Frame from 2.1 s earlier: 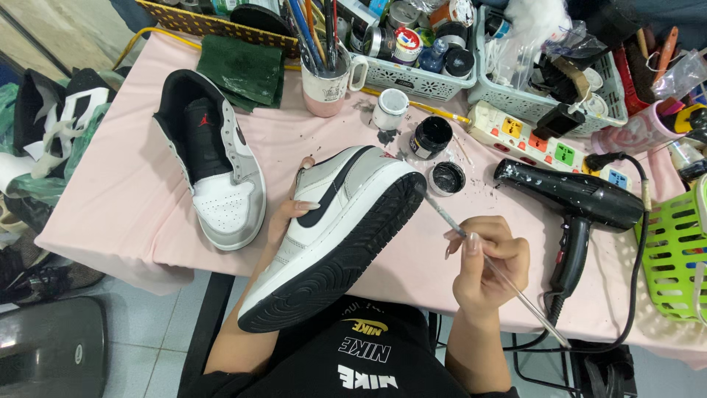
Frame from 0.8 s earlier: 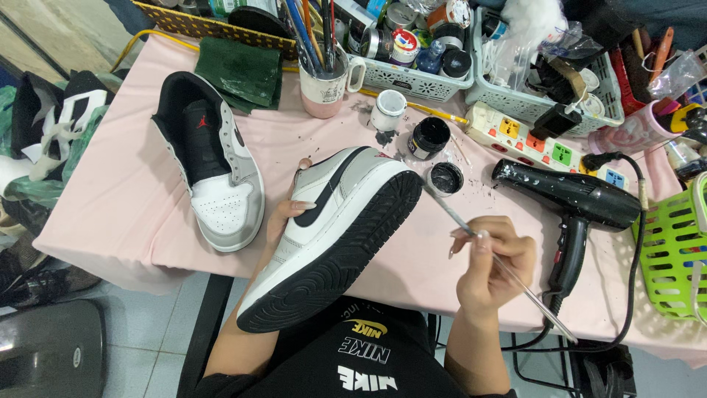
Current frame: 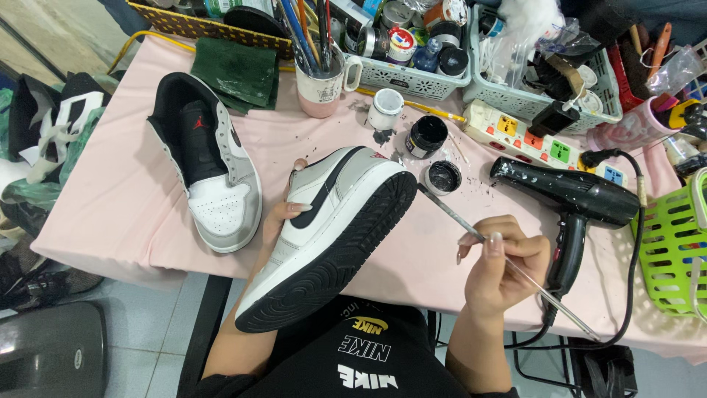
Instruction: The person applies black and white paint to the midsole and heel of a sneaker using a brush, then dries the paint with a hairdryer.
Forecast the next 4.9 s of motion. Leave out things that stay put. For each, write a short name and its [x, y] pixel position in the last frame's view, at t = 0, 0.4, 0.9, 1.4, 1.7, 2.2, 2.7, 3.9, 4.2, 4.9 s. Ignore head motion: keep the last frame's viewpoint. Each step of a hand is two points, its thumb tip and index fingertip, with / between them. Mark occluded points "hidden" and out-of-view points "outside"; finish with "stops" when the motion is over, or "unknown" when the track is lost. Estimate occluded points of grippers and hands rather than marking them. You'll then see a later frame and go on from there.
grey and white sneaker with black swoosh: [327, 238] [327, 240] [327, 239] [330, 239] [338, 221] [351, 210] stops
thin silver paintbrush: [508, 261] [499, 260] [495, 254] [498, 256] [538, 243] [552, 264] [533, 282] [523, 276] [522, 273] [515, 276]
left hand: [301, 210]/[308, 167] [301, 215]/[309, 165] [302, 215]/[310, 167] [304, 213]/[311, 163] [323, 217]/[318, 162] [322, 220]/[329, 144] [318, 224]/[323, 160] stops
right hand: [494, 234]/[505, 247] [482, 228]/[492, 241] [476, 224]/[489, 236] [480, 225]/[490, 236] [540, 227]/[544, 237] [557, 252]/[560, 257] [531, 264]/[541, 272] [516, 252]/[527, 260] [516, 251]/[528, 257] [505, 257]/[519, 260]

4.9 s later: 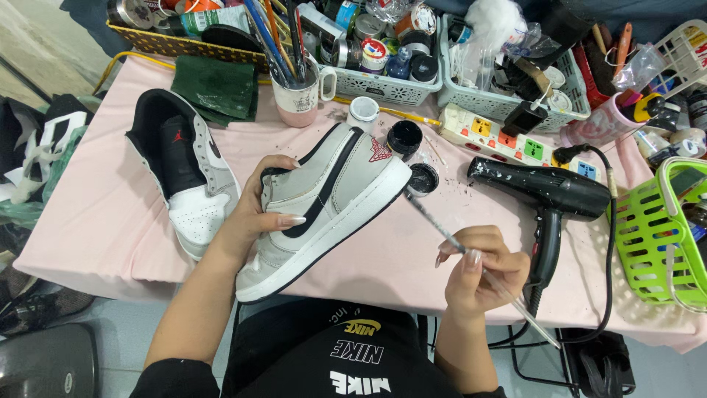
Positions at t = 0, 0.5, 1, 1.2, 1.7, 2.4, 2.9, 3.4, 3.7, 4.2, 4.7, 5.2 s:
thin silver paintbrush: [482, 269] [475, 273] [520, 255] [513, 258] [492, 263] [490, 264] [485, 263] [488, 265] [486, 264] [486, 268] stops
left hand: [291, 226]/[293, 168] [289, 226]/[292, 169] [288, 232]/[284, 179] [293, 238]/[287, 189] [294, 242]/[286, 197] stops
right hand: [472, 250]/[485, 253] [466, 255]/[481, 259] [529, 246]/[523, 254] [523, 243]/[517, 255] [495, 244]/[499, 256] [491, 242]/[496, 254] [488, 238]/[489, 254] [488, 236]/[492, 252] [486, 241]/[492, 255] [483, 239]/[489, 254] [496, 239]/[498, 256] [485, 239]/[492, 255]

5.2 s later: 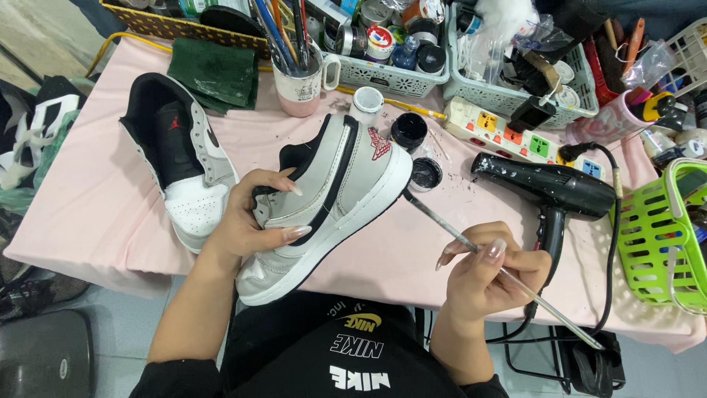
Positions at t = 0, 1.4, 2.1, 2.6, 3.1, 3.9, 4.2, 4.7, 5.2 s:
thin silver paintbrush: [503, 270] [509, 255] [508, 250] [501, 242] [496, 271] [476, 279] [475, 279] [470, 282] [529, 243]
left hand: [295, 234]/[287, 189] [292, 238]/[282, 192] [306, 215]/[299, 160] [319, 215]/[307, 162] [303, 236]/[297, 183] [300, 241]/[296, 188] [300, 240]/[295, 188] [303, 236]/[295, 183] [313, 199]/[297, 147]
right hand: [498, 239]/[503, 255] [508, 230]/[509, 242] [513, 232]/[518, 238] [494, 229]/[503, 230] [494, 265]/[512, 263] [469, 266]/[492, 266] [465, 266]/[488, 266] [459, 266]/[480, 268] [538, 234]/[542, 241]

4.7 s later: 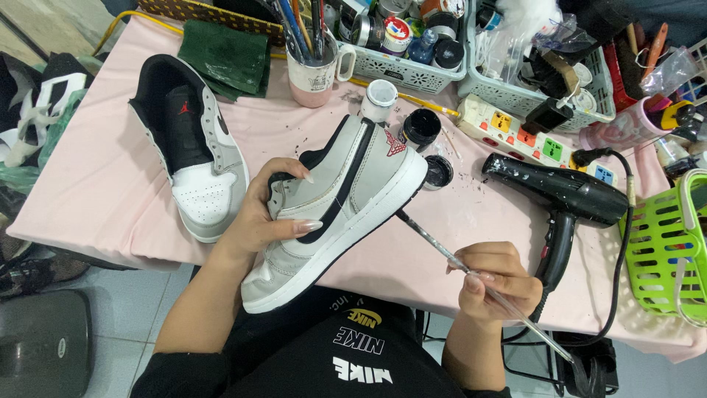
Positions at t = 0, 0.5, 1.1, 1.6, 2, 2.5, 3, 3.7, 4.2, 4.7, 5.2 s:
grey and white sneaker with black swoosh: [333, 217] [327, 198] [325, 197] [332, 185] [331, 184] [331, 186] [333, 184] [332, 184] [312, 188] [334, 190] [338, 195]
thin silver paintbrush: [484, 285] [544, 248] [520, 192] [487, 172] [488, 182] [462, 115] [357, 84] [342, 79] stops
left hand: [310, 229]/[304, 174] [322, 192]/[309, 137] [317, 163]/[298, 119] [326, 155]/[308, 117] [325, 152]/[307, 118] [322, 151]/[300, 117] [317, 149]/[295, 121] [318, 142]/[318, 129] [291, 161]/[310, 151] [296, 193]/[308, 155] [292, 204]/[306, 154]
right hand: [470, 268]/[491, 270] [551, 239]/[554, 246] [526, 187]/[523, 190] [488, 186]/[486, 181] [484, 189]/[483, 178] [454, 162]/[445, 131] [361, 101]/[352, 95] [347, 100]/[340, 94] [379, 96]/[370, 87] [503, 151]/[492, 142] [538, 223]/[574, 229]

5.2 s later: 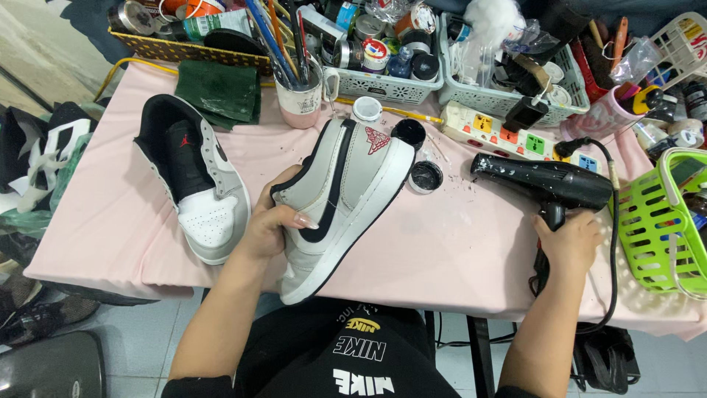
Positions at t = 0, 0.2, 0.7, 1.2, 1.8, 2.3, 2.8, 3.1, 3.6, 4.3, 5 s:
grey and white sneaker with black swoosh: [337, 208] [327, 211] [319, 221] [320, 219] [321, 221] [326, 221] [325, 220] [326, 219] [323, 223] stops
black hairdryer: [551, 185] [555, 184] [591, 175] [593, 204] [592, 215] [599, 226] [591, 264] [572, 288] [585, 270] [586, 259] [588, 265]
left hand: [294, 220]/[304, 172] [284, 213]/[299, 168] [320, 194]/[337, 169] [321, 190]/[335, 167] [316, 200]/[335, 169] [316, 209]/[330, 169] [317, 206]/[336, 171] [320, 201]/[337, 166] [319, 204]/[338, 170] [313, 203]/[332, 171] [314, 208]/[333, 173]
right hand: [534, 219]/[571, 221] [542, 223]/[553, 230] [556, 226]/[579, 221] [545, 236]/[577, 222] [551, 244]/[592, 224] [549, 252]/[592, 228] [551, 254]/[619, 229] [546, 254]/[619, 229] [550, 251]/[626, 227] [540, 253]/[614, 230] [544, 252]/[620, 230]

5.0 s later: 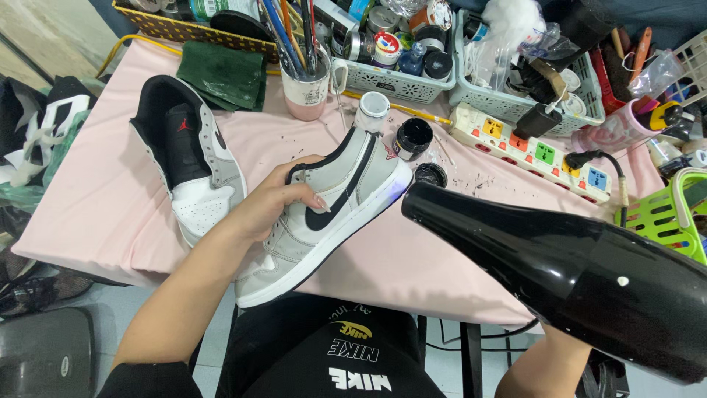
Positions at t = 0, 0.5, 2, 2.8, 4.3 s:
grey and white sneaker with black swoosh: [321, 219] [327, 217] [343, 209] [337, 211] [346, 204]
black hairdryer: [591, 279] [603, 256] [602, 270] [607, 257] [585, 191]
left hand: [313, 201]/[335, 166] [318, 207]/[329, 168] [334, 215]/[354, 181] [317, 207]/[330, 167] [315, 202]/[330, 176]
right hand: [546, 262]/[627, 245] [544, 254]/[640, 252] [543, 255]/[637, 258] [546, 255]/[655, 275] [549, 231]/[581, 230]

